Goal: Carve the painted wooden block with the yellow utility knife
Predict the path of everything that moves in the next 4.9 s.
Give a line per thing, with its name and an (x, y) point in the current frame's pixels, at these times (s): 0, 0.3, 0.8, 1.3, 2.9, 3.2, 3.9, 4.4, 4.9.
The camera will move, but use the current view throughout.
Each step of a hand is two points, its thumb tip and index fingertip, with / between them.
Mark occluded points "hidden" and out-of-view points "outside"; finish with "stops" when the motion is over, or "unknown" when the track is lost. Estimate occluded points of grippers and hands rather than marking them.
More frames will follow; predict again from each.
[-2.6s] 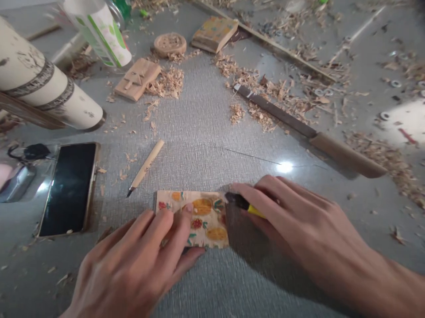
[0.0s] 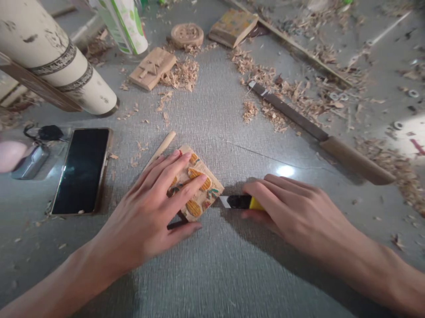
yellow and black utility knife: (254, 203) (253, 205) (247, 202) (276, 179) (244, 191) (255, 191) (251, 197) stops
left hand: (196, 215)/(205, 179) (196, 214)/(202, 179) (195, 210)/(202, 180) (190, 209)/(201, 182) (185, 206)/(201, 183) (191, 208)/(202, 178) (190, 210)/(200, 179) (190, 208)/(200, 184) (195, 209)/(199, 182)
right hand: (244, 209)/(252, 205) (244, 211)/(256, 211) (240, 207)/(253, 210) (260, 182)/(267, 178) (241, 195)/(245, 197) (248, 196)/(250, 193) (243, 201)/(244, 198) (245, 201)/(243, 200) (242, 197)/(246, 199)

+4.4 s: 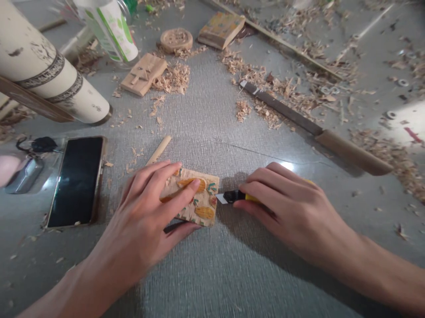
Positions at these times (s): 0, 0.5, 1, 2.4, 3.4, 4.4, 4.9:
yellow and black utility knife: (249, 196) (250, 194) (249, 190) (237, 194) (240, 189) (248, 197) (255, 189)
right hand: (243, 201)/(242, 200) (240, 197)/(245, 199) (240, 193)/(246, 194) (238, 198)/(249, 198) (241, 188)/(253, 201) (237, 200)/(248, 203) (253, 194)/(253, 194)

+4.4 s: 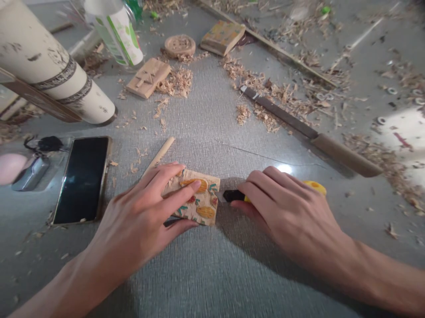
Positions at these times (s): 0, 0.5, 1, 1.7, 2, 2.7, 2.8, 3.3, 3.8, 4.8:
yellow and black utility knife: (248, 196) (254, 189) (255, 196) (250, 196) (264, 212) (264, 209) (263, 211) (257, 203) (282, 209) (267, 220)
left hand: (194, 212)/(195, 185) (192, 212)/(196, 185) (192, 209)/(196, 180) (190, 214)/(195, 181) (193, 214)/(196, 180) (190, 213)/(184, 163) (188, 212)/(180, 162) (186, 208)/(181, 157) (188, 210)/(190, 168) (188, 215)/(195, 176)
right hand: (237, 199)/(247, 202) (253, 193)/(253, 193) (247, 199)/(248, 194) (251, 199)/(256, 202) (253, 200)/(267, 204) (254, 198)/(264, 204) (254, 197)/(264, 204) (249, 219)/(246, 198) (278, 217)/(287, 211) (262, 211)/(283, 225)

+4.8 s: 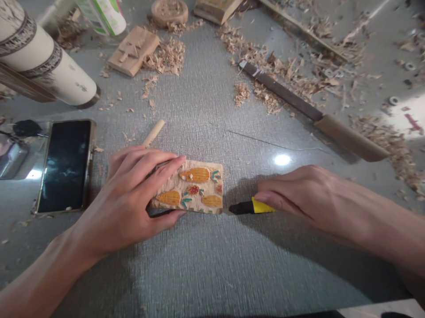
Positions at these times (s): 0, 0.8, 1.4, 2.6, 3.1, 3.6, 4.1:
painted wooden block with corn design: (187, 185) (186, 187) (185, 187) (185, 188) (185, 189) (179, 179) (153, 177)
yellow and black utility knife: (262, 206) (256, 206) (261, 199) (257, 198) (268, 215) (268, 164) (264, 158)
left hand: (180, 202)/(186, 162) (183, 204)/(189, 162) (181, 208)/(190, 162) (181, 208)/(188, 161) (184, 212)/(186, 161) (179, 200)/(162, 160) (168, 201)/(107, 148)
right hand: (257, 197)/(279, 211) (250, 191)/(270, 210) (252, 190)/(268, 197) (244, 185)/(269, 199) (244, 204)/(289, 225) (261, 149)/(297, 175) (262, 146)/(287, 169)

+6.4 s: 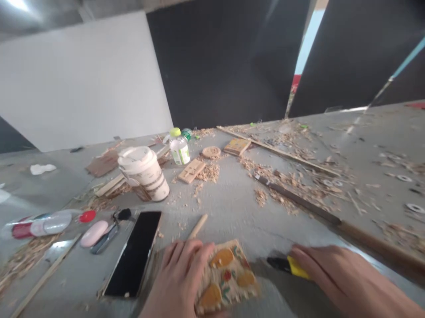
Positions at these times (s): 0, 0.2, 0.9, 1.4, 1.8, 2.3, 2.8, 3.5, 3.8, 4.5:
painted wooden block with corn design: (224, 277) (222, 279) (227, 296) stops
yellow and black utility knife: hidden (299, 272) (296, 293) (295, 290) (292, 293) (287, 288) (300, 287) (292, 288) (293, 289) (293, 292)
left hand: (216, 300)/(211, 248) (219, 310)/(218, 252) outside/(220, 256) outside/(220, 258) outside/(221, 260) outside/(221, 262) outside/(220, 259) outside/(220, 259) stops

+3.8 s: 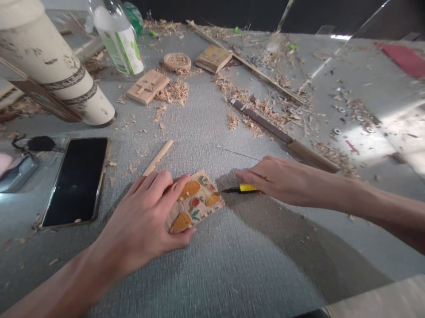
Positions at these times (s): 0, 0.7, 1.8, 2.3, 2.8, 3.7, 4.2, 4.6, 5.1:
yellow and black utility knife: (248, 188) (246, 190) (252, 194) (249, 196) (249, 192) (244, 191) (241, 197) (247, 195) (245, 191)
right hand: (239, 177)/(253, 191) (243, 181)/(251, 193) (246, 182)/(261, 198) (243, 182)/(259, 200) (248, 181)/(260, 196) (244, 182)/(245, 190) (240, 186)/(256, 201) (237, 177)/(270, 202) (244, 187)/(250, 195)

